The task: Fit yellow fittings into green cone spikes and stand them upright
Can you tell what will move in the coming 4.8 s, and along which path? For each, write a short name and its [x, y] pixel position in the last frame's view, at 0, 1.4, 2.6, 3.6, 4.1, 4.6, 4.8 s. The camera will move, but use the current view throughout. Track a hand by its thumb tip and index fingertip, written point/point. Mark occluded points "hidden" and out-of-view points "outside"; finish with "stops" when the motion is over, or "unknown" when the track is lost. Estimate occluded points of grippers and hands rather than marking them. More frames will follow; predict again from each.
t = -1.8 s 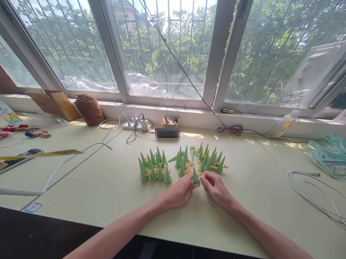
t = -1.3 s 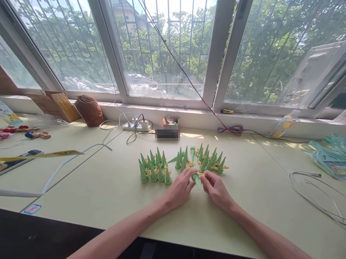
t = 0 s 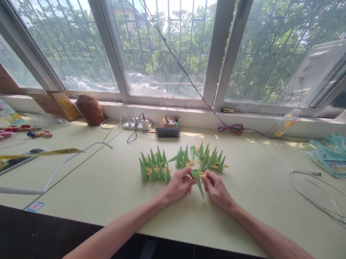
green cone spike: [198, 182] [195, 180] [191, 179] [192, 181] [190, 186] stops
yellow valve fitting: [203, 175] [199, 174] [196, 174] stops
left hand: [199, 180]/[192, 180] [197, 173]/[198, 173] [196, 177]/[198, 166] [200, 182]/[199, 172] [197, 186]/[197, 175] [196, 184]/[195, 175] [196, 181]/[195, 174]
right hand: [202, 176]/[206, 184] [199, 179]/[199, 184] [200, 177]/[199, 184] [200, 179]/[199, 184] [201, 173]/[201, 179] [199, 176]/[196, 170] [198, 176]/[195, 170]

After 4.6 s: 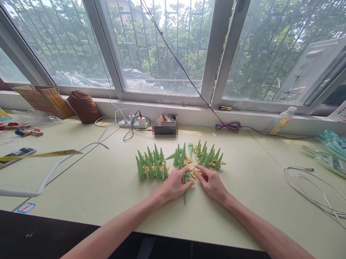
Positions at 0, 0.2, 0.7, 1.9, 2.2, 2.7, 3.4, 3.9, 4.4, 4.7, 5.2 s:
left hand: [194, 182]/[193, 172] [194, 179]/[193, 172] [191, 173]/[192, 175] [191, 173]/[192, 175] [192, 176]/[193, 174] [190, 176]/[192, 173] [188, 170]/[190, 170] stops
right hand: [197, 173]/[194, 168] [196, 174]/[192, 168] [195, 171]/[194, 174] [196, 173]/[195, 176] [198, 172]/[198, 174] [198, 172]/[198, 174] [199, 171]/[198, 174] [197, 174]/[196, 174] stops

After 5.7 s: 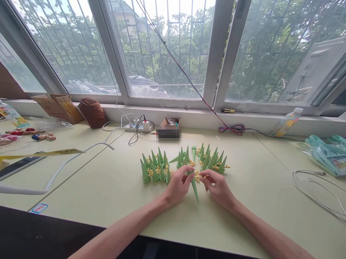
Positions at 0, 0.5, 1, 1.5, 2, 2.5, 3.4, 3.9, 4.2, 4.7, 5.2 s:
left hand: [194, 174]/[195, 173] [194, 176]/[196, 175] [194, 176]/[196, 175] [194, 177]/[197, 176] [194, 175]/[195, 174] [194, 175]/[196, 175] [196, 175]/[196, 177] [196, 178]/[198, 181] [197, 178]/[198, 180] [193, 179]/[202, 176] [199, 184]/[206, 180]
right hand: [201, 177]/[199, 179] [201, 175]/[203, 183] [200, 176]/[202, 185] [200, 177]/[202, 185] [202, 176]/[199, 179] [201, 178]/[200, 181] [200, 179]/[201, 184] [202, 178]/[209, 189] [202, 177]/[211, 187] [204, 174]/[211, 186] [204, 173]/[213, 185]

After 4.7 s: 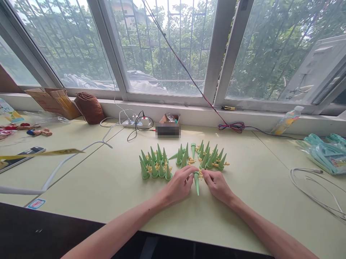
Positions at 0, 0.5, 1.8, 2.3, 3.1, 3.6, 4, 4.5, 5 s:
green cone spike: [197, 181] [196, 177] [194, 180] [188, 176] hidden hidden hidden hidden [173, 167]
green cone spike: hidden hidden [184, 167] [184, 167] [184, 167] [184, 167] [184, 167] [185, 168] [194, 166]
left hand: [192, 176]/[201, 173] [198, 181]/[204, 177] [197, 182]/[200, 176] [192, 174]/[194, 173] [176, 163]/[180, 166] [174, 160]/[180, 161] [180, 158]/[185, 161] [185, 164]/[186, 169] [196, 169]/[194, 174]
right hand: [203, 171]/[210, 183] [203, 170]/[211, 182] [202, 168]/[211, 183] [202, 169]/[209, 183] [202, 169]/[210, 183] [202, 169]/[209, 184] [202, 170]/[209, 184] [201, 171]/[208, 183] [199, 178]/[196, 177]

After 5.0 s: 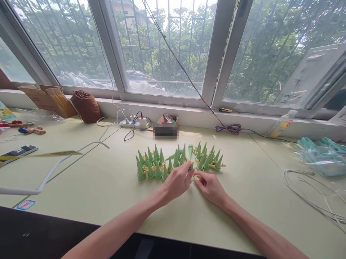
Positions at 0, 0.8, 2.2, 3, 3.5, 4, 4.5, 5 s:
green cone spike: [191, 167] [193, 174] [190, 173] stops
left hand: [193, 170]/[191, 176] [196, 178]/[192, 182] [194, 176]/[195, 175] [193, 180]/[196, 172] [194, 181]/[197, 175] [194, 178]/[195, 175] [195, 180]/[195, 176] [196, 173]/[196, 169]
right hand: [196, 179]/[193, 178] [197, 177]/[194, 180] [203, 172]/[203, 179] [201, 173]/[201, 181] [201, 173]/[199, 179] [200, 173]/[198, 179] [200, 173]/[203, 183] [197, 178]/[196, 173]

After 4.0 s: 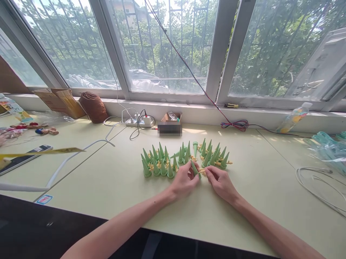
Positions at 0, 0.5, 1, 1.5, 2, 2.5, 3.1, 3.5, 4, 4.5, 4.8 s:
green cone spike: [195, 169] [195, 171] [195, 170] [195, 170] [196, 172] [199, 173] [198, 173] [200, 172] [203, 175] [203, 176] [203, 179]
left hand: [199, 175]/[200, 172] [200, 177]/[200, 173] [201, 170]/[200, 166] [200, 171]/[200, 167] [200, 180]/[202, 175] [198, 179]/[197, 179] [200, 176]/[194, 179] [200, 178]/[194, 181] [199, 178]/[206, 175] [203, 171]/[197, 182] [203, 175]/[198, 185]
right hand: [205, 170]/[203, 176] [205, 170]/[208, 180] [202, 175]/[201, 171] [202, 176]/[201, 175] [202, 176]/[203, 182] [203, 175]/[207, 184] [203, 175]/[209, 185] [204, 174]/[210, 184] [207, 169]/[213, 179] stops

